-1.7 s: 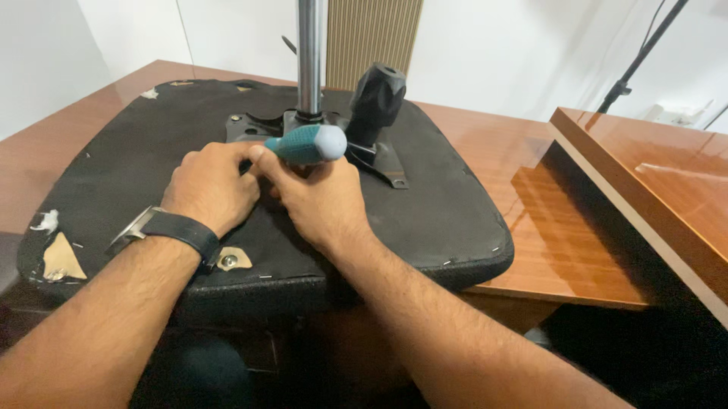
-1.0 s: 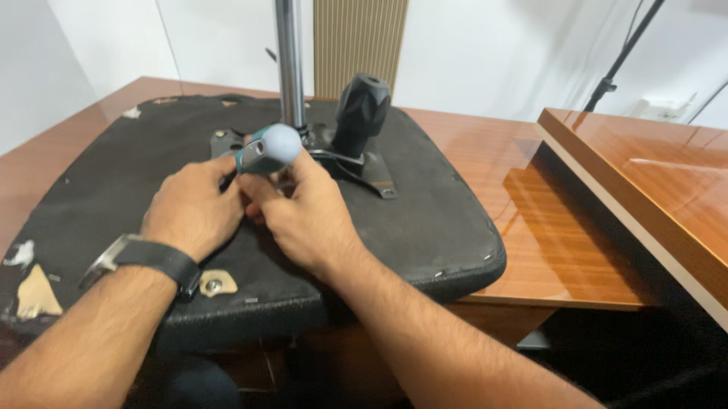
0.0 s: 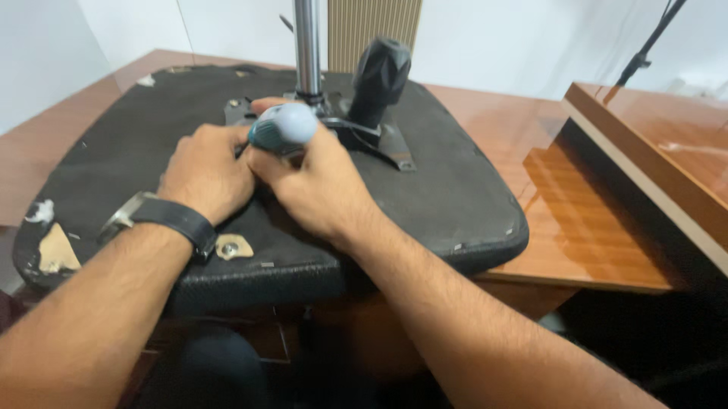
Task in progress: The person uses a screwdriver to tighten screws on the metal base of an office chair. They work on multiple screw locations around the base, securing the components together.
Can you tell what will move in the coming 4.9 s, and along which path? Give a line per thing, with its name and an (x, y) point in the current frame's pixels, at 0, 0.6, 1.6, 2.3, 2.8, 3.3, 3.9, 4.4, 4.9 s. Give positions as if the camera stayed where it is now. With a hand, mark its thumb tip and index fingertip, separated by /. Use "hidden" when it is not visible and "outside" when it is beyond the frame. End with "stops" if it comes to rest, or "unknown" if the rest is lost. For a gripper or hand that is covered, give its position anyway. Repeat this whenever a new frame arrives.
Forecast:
teal and grey screwdriver: (278, 131) (261, 140) (275, 129) (277, 122) (297, 137) (288, 140) (299, 137) (291, 130) (304, 138)
left hand: (255, 154)/(270, 134) (256, 160)/(260, 150) (247, 158)/(264, 145) (268, 147)/(266, 152) (258, 154)/(275, 127) (262, 162)/(275, 142) (260, 154)/(276, 130) (266, 156)/(273, 139) (252, 164)/(276, 134)
right hand: (246, 156)/(252, 105) (252, 163)/(252, 125) (251, 152)/(279, 134) (268, 144)/(270, 124) (260, 151)/(287, 133) (258, 158)/(273, 114) (259, 154)/(282, 139) (258, 154)/(265, 128) (265, 157)/(289, 146)

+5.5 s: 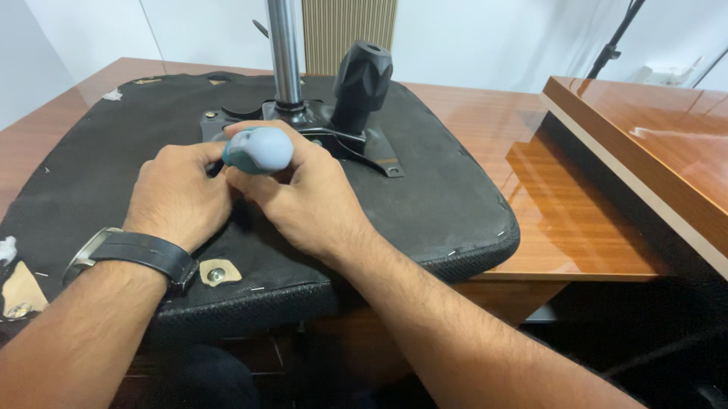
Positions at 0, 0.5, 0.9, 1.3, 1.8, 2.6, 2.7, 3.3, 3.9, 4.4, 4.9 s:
teal and grey screwdriver: (255, 151) (280, 134) (284, 132) (281, 133) (256, 135) (256, 144) (271, 149) (225, 125) (192, 110) (236, 121) (261, 129)
left hand: (237, 171)/(246, 154) (233, 169)/(248, 147) (239, 165)/(246, 144) (238, 165)/(245, 146) (234, 165)/(250, 151) (232, 169)/(246, 153) (231, 169)/(250, 143) (227, 173)/(226, 171) (225, 168)/(227, 169) (231, 170)/(228, 180) (225, 180)/(228, 170)
right hand: (225, 177)/(231, 137) (236, 163)/(258, 153) (236, 158)/(250, 155) (233, 157)/(245, 156) (222, 165)/(235, 145) (216, 169)/(242, 144) (226, 168)/(259, 156) (199, 152)/(222, 129) (199, 152)/(208, 119) (217, 160)/(255, 145) (208, 150)/(242, 143)

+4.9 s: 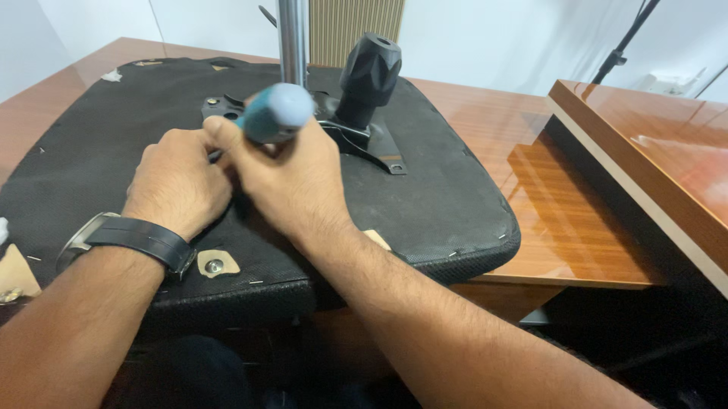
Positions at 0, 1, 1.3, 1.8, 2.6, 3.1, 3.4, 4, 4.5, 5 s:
teal and grey screwdriver: (271, 116) (219, 100) (210, 100) (244, 102) (264, 105) (244, 96) (238, 99) (252, 121) (271, 133) (265, 129)
left hand: (231, 167)/(234, 157) (229, 158)/(230, 164) (236, 161)/(230, 161) (236, 156)/(238, 155) (238, 149)/(241, 146) (241, 156)/(237, 155) (236, 166)/(237, 159) (245, 158)/(247, 147) (244, 149)/(253, 143) (240, 158)/(253, 156)
right hand: (216, 135)/(251, 129) (206, 140)/(246, 130) (203, 140)/(229, 117) (222, 138)/(261, 129) (219, 136)/(260, 111) (221, 135)/(259, 126) (216, 144)/(245, 128) (215, 138)/(240, 125) (221, 137)/(249, 105) (213, 135)/(245, 101)

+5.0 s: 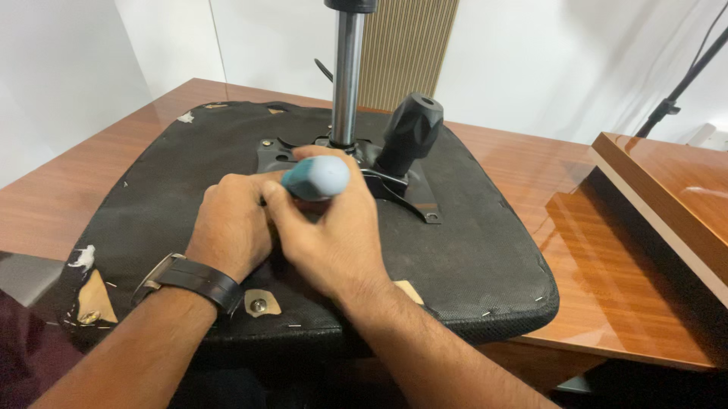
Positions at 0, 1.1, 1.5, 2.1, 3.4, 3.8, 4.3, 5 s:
teal and grey screwdriver: (312, 180) (309, 185) (306, 193) (330, 212) (396, 210) (407, 205) (398, 215) (415, 207)
left hand: (283, 198)/(294, 196) (316, 201)/(312, 191) (311, 205)/(313, 181) (312, 212)/(309, 180) (301, 203)/(293, 197) (216, 188)/(201, 172) (173, 193)/(138, 180) (172, 219)/(126, 208)
right hand: (266, 186)/(296, 153) (270, 183)/(308, 138) (260, 187)/(312, 182) (294, 195)/(315, 180) (346, 201)/(369, 186) (358, 203)/(376, 188) (346, 205)/(363, 196) (373, 192)/(381, 189)

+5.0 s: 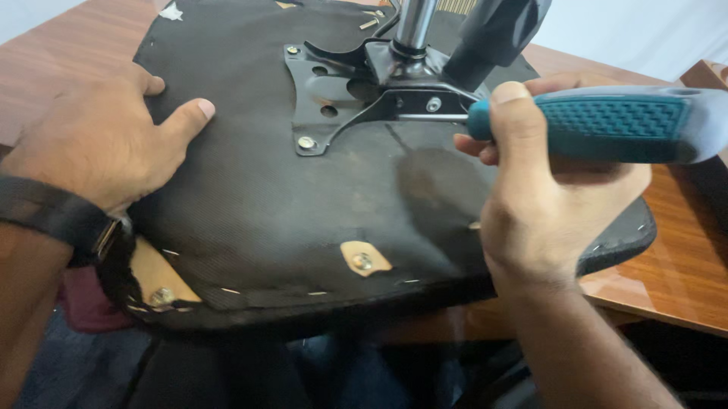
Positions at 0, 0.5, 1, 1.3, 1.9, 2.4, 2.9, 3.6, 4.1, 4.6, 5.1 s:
teal and grey screwdriver: (574, 124) (553, 117) (572, 125) (577, 128) (597, 151) (547, 270) (611, 177) (508, 9) (508, 17) (504, 33) (460, 79)
black office chair seat with metal base: (373, 148) (356, 164) (358, 165) (363, 160) (378, 151) (377, 154) (372, 150) (365, 149) stops
left hand: (200, 109)/(141, 88) (252, 213)/(212, 162) (307, 48)/(275, 9) (285, 73)/(247, 60) (364, 125)/(330, 68) (364, 128)/(325, 78) (380, 135)/(319, 85) (415, 140)/(417, 145) (406, 146)/(418, 136) (409, 146)/(420, 132) (409, 146)/(420, 140)
right hand: (513, 94)/(518, 94) (512, 108)/(510, 111) (518, 117)/(533, 110) (523, 118)/(546, 108) (507, 123)/(540, 108) (486, 230)/(503, 206) (532, 160)/(538, 153) (447, 102)/(427, 85) (436, 116)/(429, 110) (441, 107)/(430, 96) (432, 112)/(422, 99)

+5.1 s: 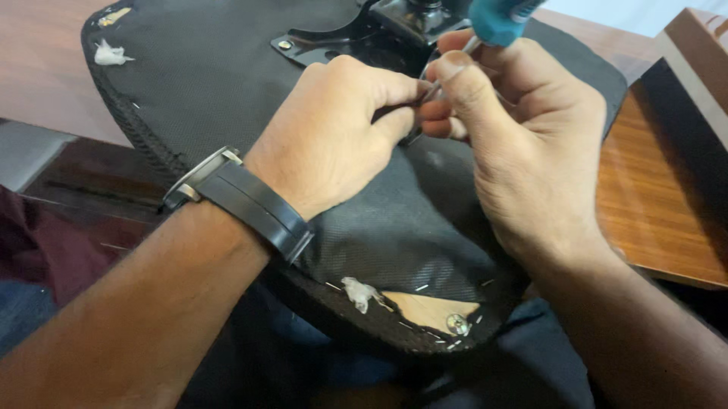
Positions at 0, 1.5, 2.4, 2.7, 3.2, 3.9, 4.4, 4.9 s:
teal and grey screwdriver: (491, 23) outside outside outside outside outside outside outside
left hand: (422, 111)/(434, 104) (381, 107)/(429, 71) (426, 118)/(436, 109) (426, 121)/(412, 110) (430, 116)/(428, 90) (423, 117)/(422, 103) (419, 113)/(432, 100) (430, 124)/(420, 112)
right hand: (454, 67)/(441, 52) (474, 71)/(456, 55) (460, 77)/(435, 50) (449, 78)/(449, 69) (423, 80)/(419, 61) (449, 64)/(435, 47) (451, 53)/(449, 25) (435, 64)/(469, 87)

